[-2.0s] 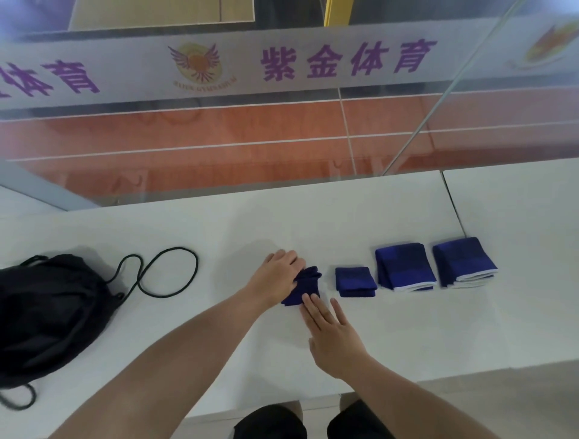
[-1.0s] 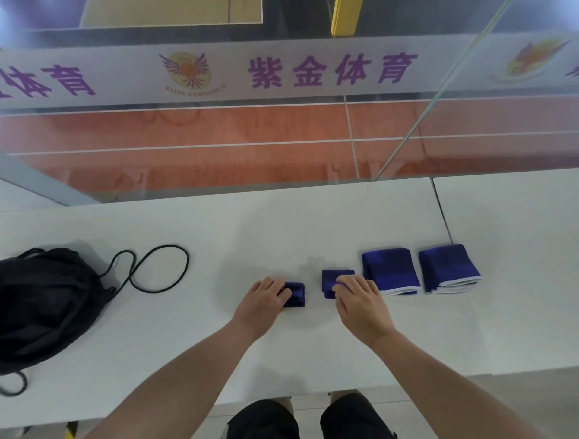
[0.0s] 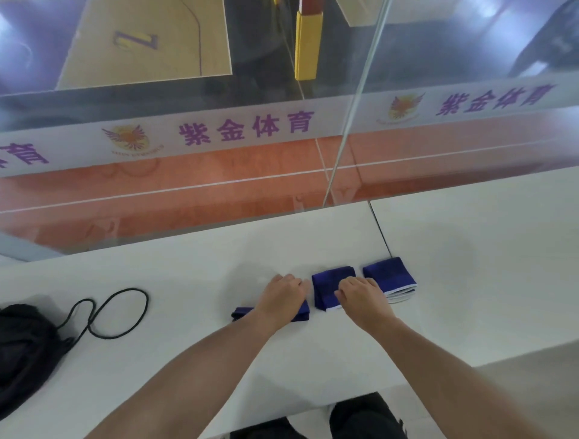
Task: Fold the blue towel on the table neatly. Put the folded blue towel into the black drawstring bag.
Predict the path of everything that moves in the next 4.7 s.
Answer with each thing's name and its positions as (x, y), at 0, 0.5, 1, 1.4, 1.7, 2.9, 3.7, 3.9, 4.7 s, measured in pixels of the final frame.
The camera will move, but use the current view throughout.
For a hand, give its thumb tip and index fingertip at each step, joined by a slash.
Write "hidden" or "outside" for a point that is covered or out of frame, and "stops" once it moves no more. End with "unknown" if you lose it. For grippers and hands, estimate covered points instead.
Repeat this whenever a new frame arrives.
blue towel with white trim: (334, 287) (344, 288) (374, 281) (398, 275) (392, 278) (402, 276) (397, 276) (368, 277) (26, 405)
blue towel with white trim: (389, 279) (384, 282) (402, 277) (405, 296) (405, 296) (400, 300) (400, 300) (376, 301) (48, 424)
left hand: (290, 301)/(298, 296) (331, 283)/(331, 271) (376, 268)/(376, 261) (400, 265)/(400, 260) (395, 270)/(385, 261) (394, 273)/(387, 268) (390, 284)/(394, 281) (359, 288)/(366, 287) outside
right hand: (341, 291)/(345, 296) (385, 278)/(381, 258) (420, 263)/(419, 272) (441, 277)/(444, 282) (437, 281)/(444, 288) (437, 264)/(425, 280) (405, 284)/(395, 255) (380, 290)/(372, 271) (30, 399)/(49, 380)

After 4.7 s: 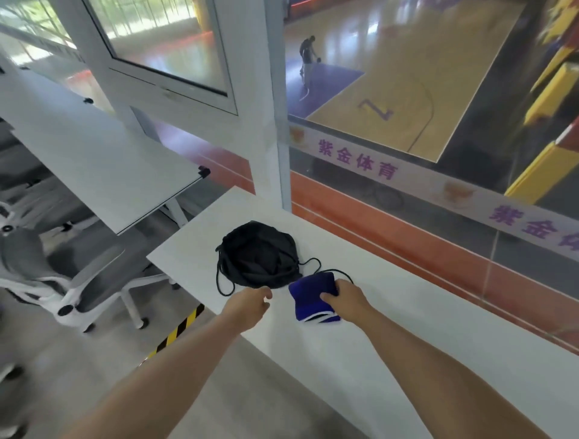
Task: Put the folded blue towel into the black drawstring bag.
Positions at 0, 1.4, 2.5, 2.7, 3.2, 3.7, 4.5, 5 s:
blue towel with white trim: (314, 296) (262, 254) (275, 243) stops
blue towel with white trim: (318, 316) (259, 269) (265, 252) stops
black drawstring bag: (259, 256) (260, 267) (285, 255) (282, 256) (274, 245) stops
left hand: (265, 301)/(268, 296) (246, 268)/(260, 257) (251, 243)/(254, 236) (239, 245)/(244, 241) (255, 229)/(261, 225) (307, 259)/(318, 260) (427, 355)/(429, 354) (417, 378)/(426, 365)
right hand: (321, 295)/(328, 293) (283, 259)/(288, 259) (267, 265)/(269, 245) (270, 257)/(272, 244) (276, 255)/(278, 248) (348, 286)/(349, 286) (490, 412)/(485, 407) (473, 427)/(474, 401)

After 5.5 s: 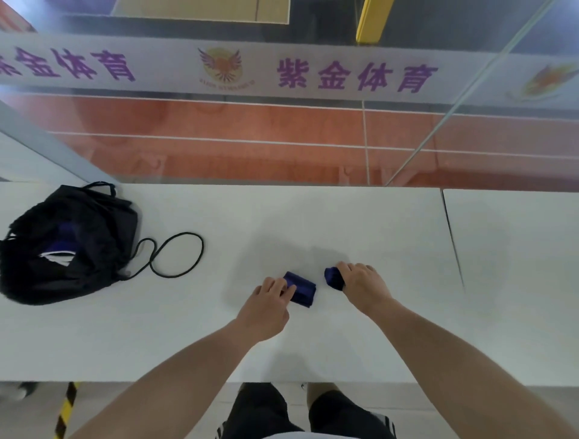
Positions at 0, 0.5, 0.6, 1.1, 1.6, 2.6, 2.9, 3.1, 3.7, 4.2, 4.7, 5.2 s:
small folded blue towel: (299, 289) (297, 295) (297, 295) (298, 304) (275, 299) outside outside outside hidden hidden hidden hidden
small folded blue towel: (336, 278) (314, 259) (311, 264) (297, 286) (274, 281) (14, 244) (13, 259) (8, 261) hidden hidden hidden hidden
black drawstring bag: (67, 245) (67, 245) (67, 245) (67, 245) (67, 245) (73, 244) (88, 246) (76, 246) (69, 248) (82, 251) stops
left hand: (283, 308)/(290, 285) (302, 266)/(306, 243) (298, 261)/(306, 253) (289, 290)/(282, 283) (260, 290)/(258, 278) outside (2, 244)/(12, 243) outside outside outside/(11, 226) outside outside
right hand: (348, 284)/(343, 273) (320, 267)/(315, 252) (314, 259)/(313, 246) (299, 294)/(306, 290) (279, 295)/(285, 298) (1, 253)/(24, 228) (7, 273)/(13, 249) (1, 271)/(8, 250) (29, 247)/(40, 238) (84, 280)/(100, 246) (90, 290)/(107, 249) (114, 276)/(120, 280)

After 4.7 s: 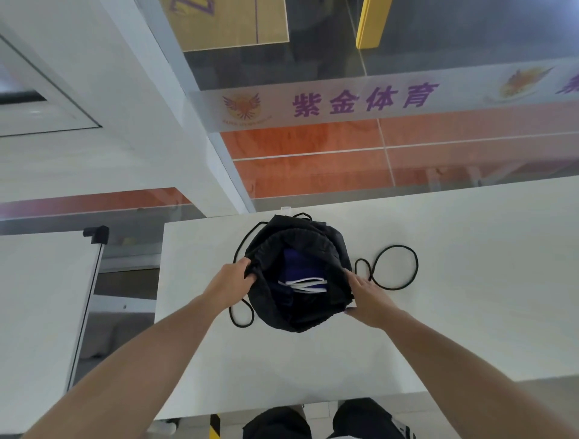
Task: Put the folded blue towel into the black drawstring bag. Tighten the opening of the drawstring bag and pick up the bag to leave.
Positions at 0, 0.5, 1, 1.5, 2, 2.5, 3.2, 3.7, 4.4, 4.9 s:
blue towel with white trim: (303, 271) (303, 271) (303, 271) (303, 271) (316, 280) (321, 278) hidden hidden hidden hidden
black drawstring bag: (299, 273) (298, 275) (295, 275) (300, 280) (306, 274) (313, 273) (312, 272) (316, 281) (313, 284) (308, 278)
left hand: (252, 274)/(249, 275) (255, 279)/(250, 284) (243, 280)/(241, 285) (231, 279)/(240, 282) (230, 278)/(232, 287) (235, 276)/(232, 287) (170, 267)/(176, 271) (259, 318)/(270, 288) (258, 304)/(252, 306) (241, 269)/(233, 288)
right hand: (344, 309)/(343, 268) (356, 293)/(356, 296) (353, 288)/(349, 281) (350, 266)/(354, 273) (386, 262)/(383, 270) (368, 265)/(371, 272) (457, 253)/(452, 261) (375, 311)/(358, 281) (365, 319)/(370, 325) (369, 263)/(395, 280)

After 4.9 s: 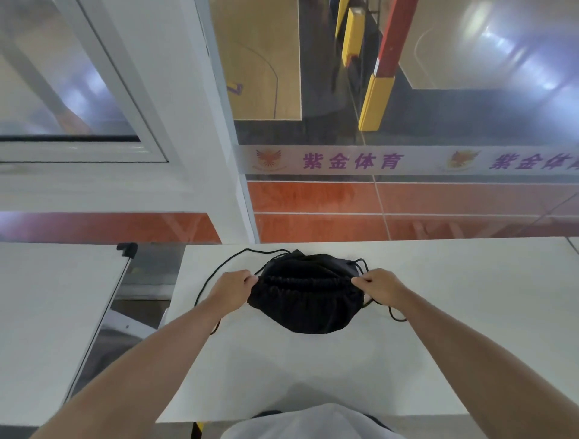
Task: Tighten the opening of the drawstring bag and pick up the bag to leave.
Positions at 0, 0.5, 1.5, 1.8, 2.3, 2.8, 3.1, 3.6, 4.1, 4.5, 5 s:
black drawstring bag: (305, 292) (309, 276) (311, 268) (315, 262) (341, 270) (381, 290) (409, 333) outside hidden hidden hidden
left hand: (252, 276)/(243, 291) (214, 263)/(210, 275) (292, 254)/(288, 258) (284, 243)/(279, 250) (347, 279)/(335, 259) (383, 256)/(387, 259) (442, 294)/(440, 275) outside unknown
right hand: (354, 279)/(374, 292) (406, 267)/(418, 284) (334, 260)/(337, 268) (343, 249)/(351, 262) (373, 257)/(380, 271) (402, 285)/(403, 260) (483, 309)/(472, 303) outside unknown

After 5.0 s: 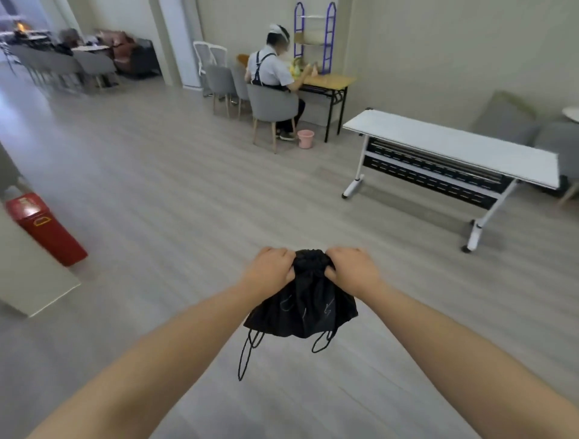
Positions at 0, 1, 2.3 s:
black drawstring bag: (304, 297) (402, 133) (422, 98)
left hand: (284, 273)/(282, 268) (398, 112)/(396, 111) (420, 85)/(418, 87)
right hand: (330, 265)/(334, 265) (419, 115)/(420, 114) (435, 89)/(435, 89)

